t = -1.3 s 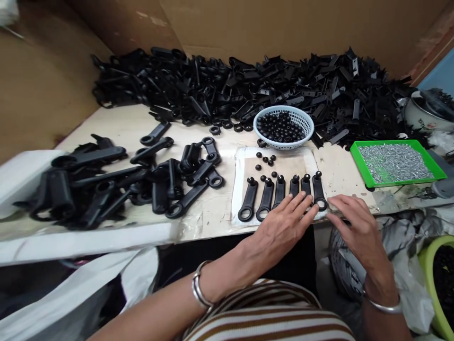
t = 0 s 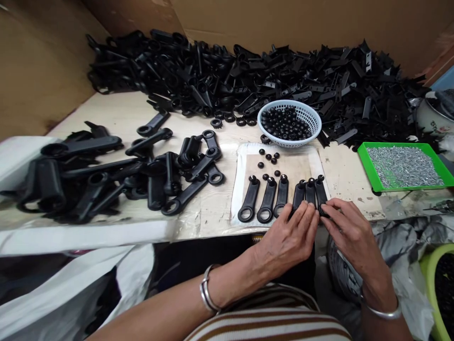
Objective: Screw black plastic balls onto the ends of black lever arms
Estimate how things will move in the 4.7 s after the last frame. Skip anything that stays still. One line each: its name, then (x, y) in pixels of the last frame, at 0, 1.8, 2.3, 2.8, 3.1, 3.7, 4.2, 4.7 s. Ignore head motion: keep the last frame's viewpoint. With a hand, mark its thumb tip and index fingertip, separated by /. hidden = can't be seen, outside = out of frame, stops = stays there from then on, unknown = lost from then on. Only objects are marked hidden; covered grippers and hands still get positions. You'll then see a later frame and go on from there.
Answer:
grey electric screwdriver: hidden hidden (407, 181) (397, 172) (395, 173) (387, 173) (395, 174) (388, 174)
left hand: (309, 228)/(317, 214) (319, 231)/(332, 221) (320, 234)/(333, 224) stops

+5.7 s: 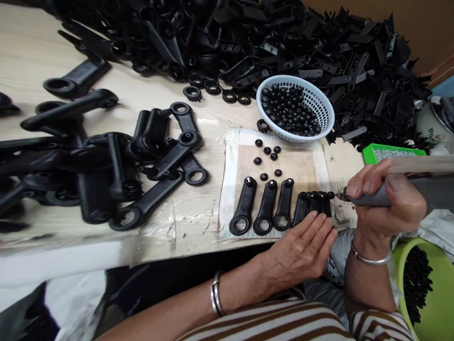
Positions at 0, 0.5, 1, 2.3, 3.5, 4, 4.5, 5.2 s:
grey electric screwdriver: (412, 199) (414, 201) (402, 201) (395, 198) (386, 181) (401, 191) (393, 201) (383, 195)

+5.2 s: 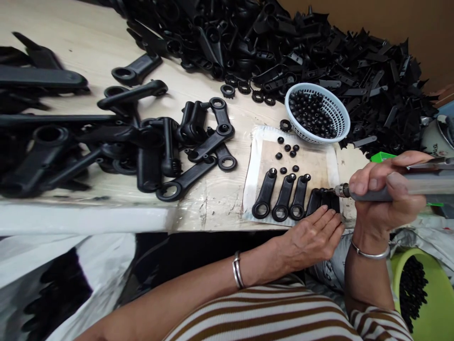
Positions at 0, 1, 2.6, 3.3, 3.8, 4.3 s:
grey electric screwdriver: (396, 188) (416, 183) hidden hidden (394, 205) (405, 202)
bunch of three black lever arms: (323, 201) (323, 201) (266, 267) hidden hidden hidden
bunch of three black lever arms: (283, 197) (283, 197) (283, 197) (283, 197) (287, 190) (297, 190)
left hand: (336, 235)/(342, 226) (336, 234)/(342, 227) (298, 221)/(270, 208) (76, 275)/(20, 326) (284, 231)/(298, 207) (296, 220)/(308, 208)
right hand: (385, 175)/(403, 166) (353, 172)/(360, 163) unknown

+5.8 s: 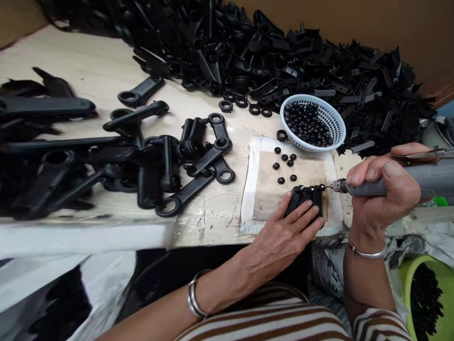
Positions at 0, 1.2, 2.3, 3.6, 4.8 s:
grey electric screwdriver: (390, 185) (393, 194) (395, 206) (400, 218) (385, 205)
bunch of three black lever arms: (306, 200) (306, 202) (306, 207) stops
left hand: (307, 232)/(321, 221) (313, 235)/(319, 228) (312, 245)/(320, 237) (316, 253)/(330, 240) (316, 249)/(329, 237)
right hand: (382, 162)/(400, 154) (394, 174)/(410, 166) (401, 187)/(419, 174) (403, 199)/(397, 218) (381, 182)/(394, 178)

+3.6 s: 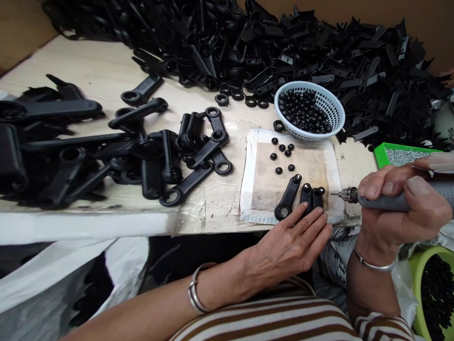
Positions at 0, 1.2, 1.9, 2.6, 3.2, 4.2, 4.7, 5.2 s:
grey electric screwdriver: (399, 200) (382, 186) (373, 177) (391, 192) (373, 181) (380, 175) (396, 209) (410, 222)
bunch of three black lever arms: (305, 199) (305, 198) (306, 197) (307, 199) (307, 199) (307, 199) (307, 199) (305, 209)
left hand: (315, 241)/(330, 229) (316, 238)/(329, 226) (318, 238)/(329, 226) (319, 242)/(330, 231) (320, 242)/(331, 231) (318, 240)/(330, 230) (322, 236)/(331, 226) (281, 220)/(297, 210)
right hand: (403, 179)/(396, 200) (377, 161)/(392, 156) (351, 157)/(366, 156) (396, 176)/(415, 152) (353, 160)/(359, 168) (334, 169)/(343, 149) (393, 192)/(414, 164) (422, 211)/(447, 186)

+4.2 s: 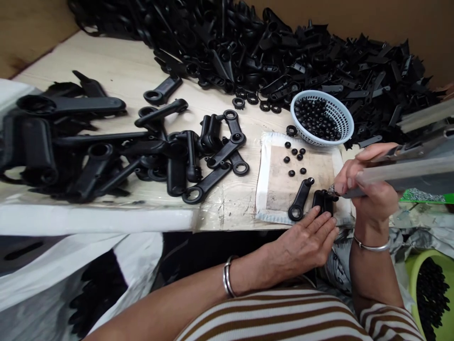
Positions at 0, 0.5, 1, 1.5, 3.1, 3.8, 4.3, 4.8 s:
grey electric screwdriver: (397, 182) (418, 218) (419, 227) (417, 238) hidden (442, 242) (445, 257) (428, 251)
bunch of three black lever arms: (316, 201) (316, 201) (316, 210) (316, 213) (315, 214) (320, 215) (313, 213) (289, 210)
left hand: (327, 239)/(338, 230) (330, 235)/(339, 227) (294, 220)/(307, 211) (295, 249)/(308, 236) (300, 242)/(308, 227) (326, 218)/(331, 193) (334, 199)/(326, 196) (308, 186)/(299, 191)
right hand: (356, 175)/(363, 158) (412, 196)/(428, 174) (427, 213)/(449, 193) (406, 215)/(431, 200) unknown

